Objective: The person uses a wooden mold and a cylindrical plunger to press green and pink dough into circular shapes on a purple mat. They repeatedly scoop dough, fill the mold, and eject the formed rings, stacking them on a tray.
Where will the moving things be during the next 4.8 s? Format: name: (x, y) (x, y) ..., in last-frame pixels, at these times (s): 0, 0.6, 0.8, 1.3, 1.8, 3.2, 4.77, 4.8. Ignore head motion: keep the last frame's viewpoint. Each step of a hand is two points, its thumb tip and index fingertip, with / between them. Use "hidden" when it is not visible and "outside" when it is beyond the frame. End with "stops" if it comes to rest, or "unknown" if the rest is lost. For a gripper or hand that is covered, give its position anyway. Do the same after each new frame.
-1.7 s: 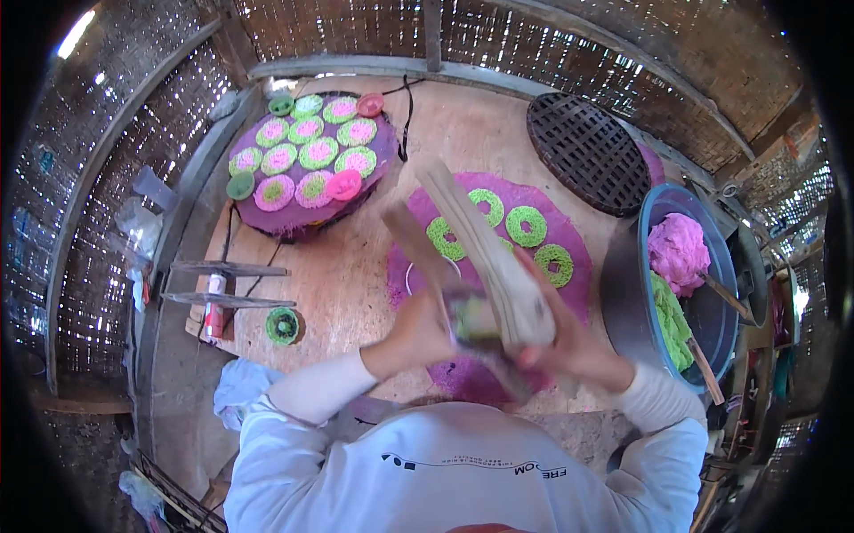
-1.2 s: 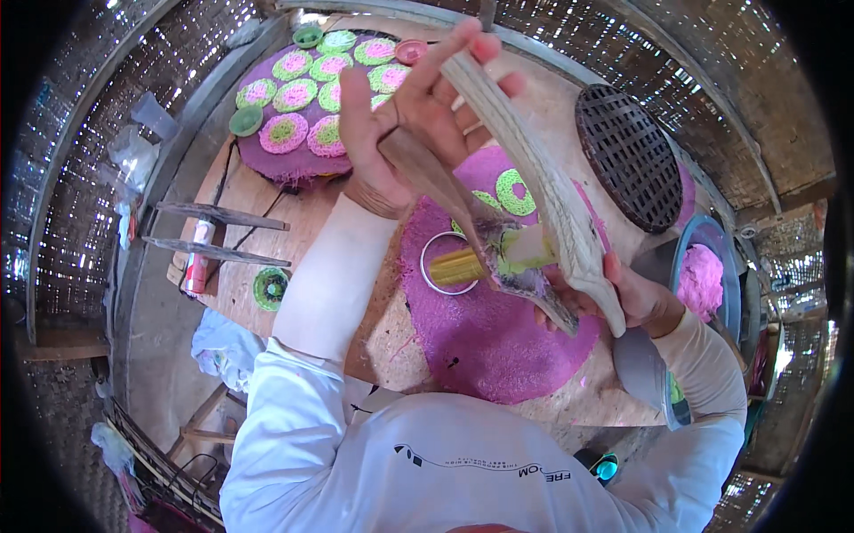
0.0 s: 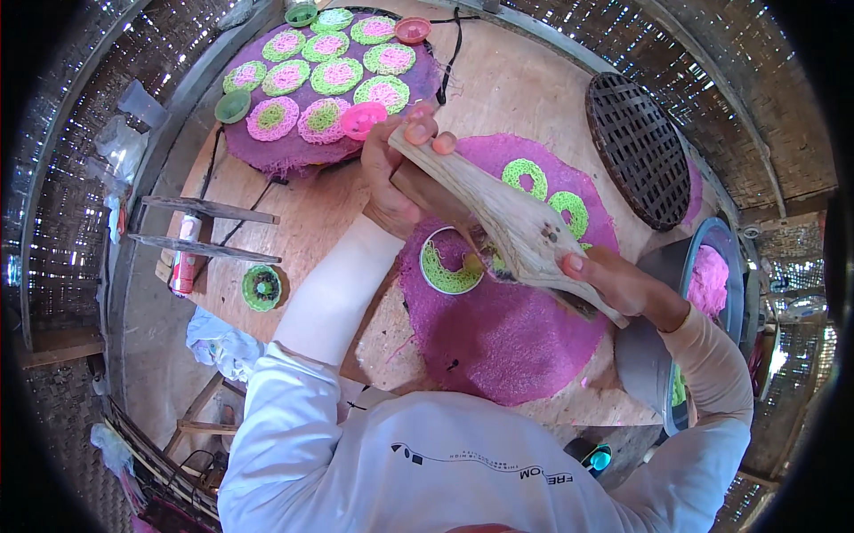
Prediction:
pale wooden plunger handle with white piston: (507, 229) (466, 242) (522, 240) (386, 153) (383, 172) (546, 289) (568, 265) (565, 253)
wooden press mold with brass cylinder: (478, 247) (433, 259) (485, 264) (346, 223) (351, 228) (511, 299) (514, 280) (512, 276)
white plastic ring: (452, 260) (452, 260) (452, 260) (455, 263) (503, 298) stops
left hand: (393, 120)/(410, 118) (338, 135)/(367, 132) (386, 139)/(443, 126) (418, 240)/(397, 184) (400, 246)/(393, 203) (476, 153)/(479, 182) (543, 319)/(571, 245) (541, 312)/(563, 240)
right hand: (561, 257)/(558, 296) (523, 270)/(532, 307) (577, 287)/(560, 308) (476, 291)/(464, 240) (508, 326)/(511, 254) (573, 315)/(549, 347) (638, 302)/(574, 317) (619, 310)/(573, 309)

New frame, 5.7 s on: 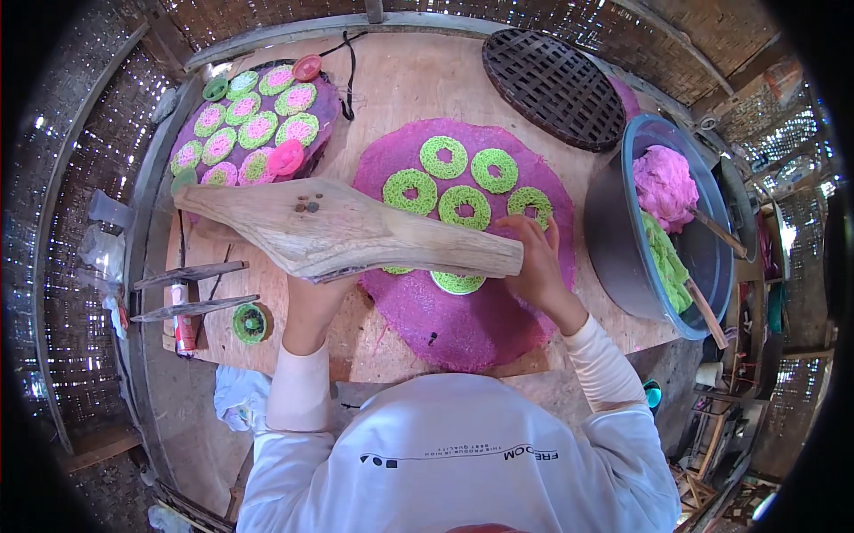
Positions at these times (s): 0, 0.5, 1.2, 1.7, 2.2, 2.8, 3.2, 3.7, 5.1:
pale wooden plunger handle with white piston: (334, 227) (332, 227) (325, 225) (323, 225) (324, 228) (300, 242) (299, 257) (453, 303) (433, 278)
wooden press mold with brass cylinder: (327, 276) (330, 273) (322, 270) (321, 270) (321, 272) (301, 287) (301, 302) (418, 330) (415, 303)
white plastic ring: (458, 270) (458, 270) (458, 270) (458, 270) (460, 267) (434, 315) stops
left hand: (367, 264)/(342, 228) (366, 265)/(339, 229) (359, 261)/(338, 231) (357, 263)/(336, 233) (361, 265)/(337, 232) (337, 282)/(318, 253) (338, 297)/(315, 265) (306, 271)/(380, 182) (304, 193)/(323, 220)
right hand: (495, 259)/(497, 254) (487, 254)/(490, 252) (480, 283)/(484, 278) (476, 288)/(477, 241) (460, 294)/(485, 222) (441, 349)/(457, 279) (445, 335)/(464, 274) (527, 356)/(489, 350) (466, 296)/(511, 309)

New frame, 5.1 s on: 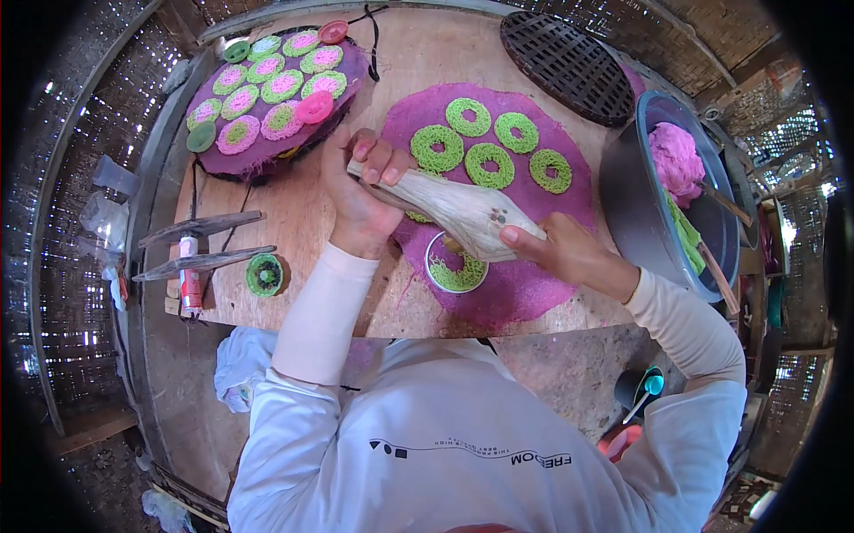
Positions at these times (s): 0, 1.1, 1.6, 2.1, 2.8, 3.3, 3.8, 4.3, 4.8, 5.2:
pale wooden plunger handle with white piston: (470, 217) (540, 198) (541, 310) (750, 267) (785, 195) (646, 82) (663, 95) (684, 118) (676, 86) (636, 46)
wooden press mold with brass cylinder: (451, 243) (496, 193) (445, 231) (601, 280) (769, 269) (622, 162) (654, 175) (680, 187) (683, 150) (658, 98)
flat wooden spatula with green dough: (717, 276) (717, 276) (717, 276) (717, 276) (717, 276) (706, 256) (726, 271) (731, 229) (731, 232) (705, 264)
left hand: (343, 127)/(361, 153) (440, 242)/(449, 212) (574, 281)/(579, 257) (586, 313)/(609, 275) (779, 252)/(780, 185) (645, 124)/(620, 93) (672, 143)/(655, 121) (683, 186)/(690, 161) (692, 160)/(703, 118) (661, 120)/(654, 69)
right hand: (501, 237)/(538, 261) (567, 237)/(558, 250) (632, 225)/(652, 156) (726, 298)/(763, 229) (736, 215)/(725, 207) (697, 243)/(695, 247) (727, 273)/(721, 271) (719, 260)/(724, 244) (726, 260)/(728, 251) (721, 285)/(719, 274)

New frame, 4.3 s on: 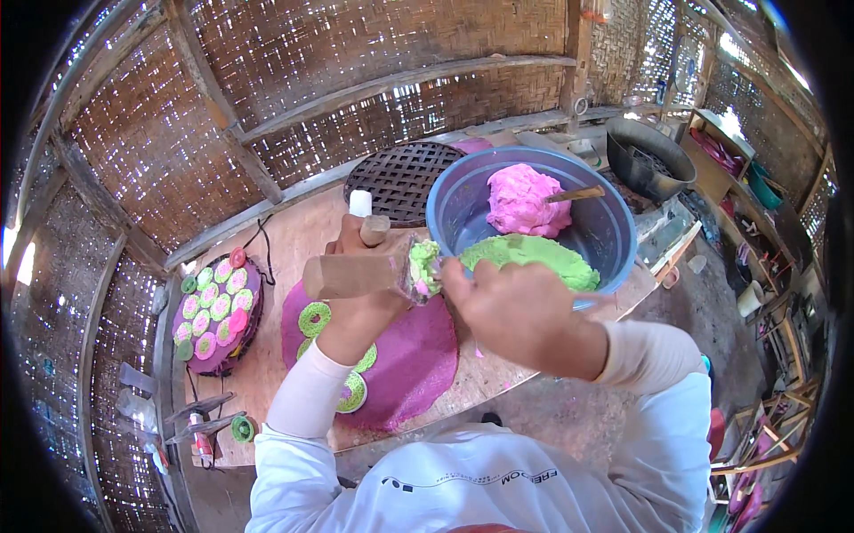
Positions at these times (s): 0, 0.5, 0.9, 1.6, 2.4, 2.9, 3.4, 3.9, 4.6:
pale wooden plunger handle with white piston: (368, 224) (324, 225) (298, 221) (337, 384) (283, 371) (303, 324) (325, 353) (309, 368) (327, 336)
wooden press mold with brass cylinder: (407, 270) (368, 254) (341, 232) (235, 347) (296, 406) (295, 359) (317, 371) (303, 385) (311, 364)
flat wooden spatula with green dough: (447, 270) (461, 269) (471, 308) (583, 264) stops
left hand: (415, 265)/(400, 245) (398, 245)/(360, 220) (349, 246)/(331, 213) (254, 351)/(250, 313) (328, 431)/(313, 397) (278, 383)/(276, 316) (240, 320)/(251, 332) (227, 336)/(239, 352) (312, 393)/(312, 336)
right hand: (472, 298)/(471, 280) (486, 291)/(486, 280) (517, 308)/(512, 299) (402, 319)/(322, 380) (306, 442)/(282, 344) (328, 348)/(345, 382) (370, 346)/(399, 372) (344, 367)/(380, 383) (348, 344)/(372, 375)

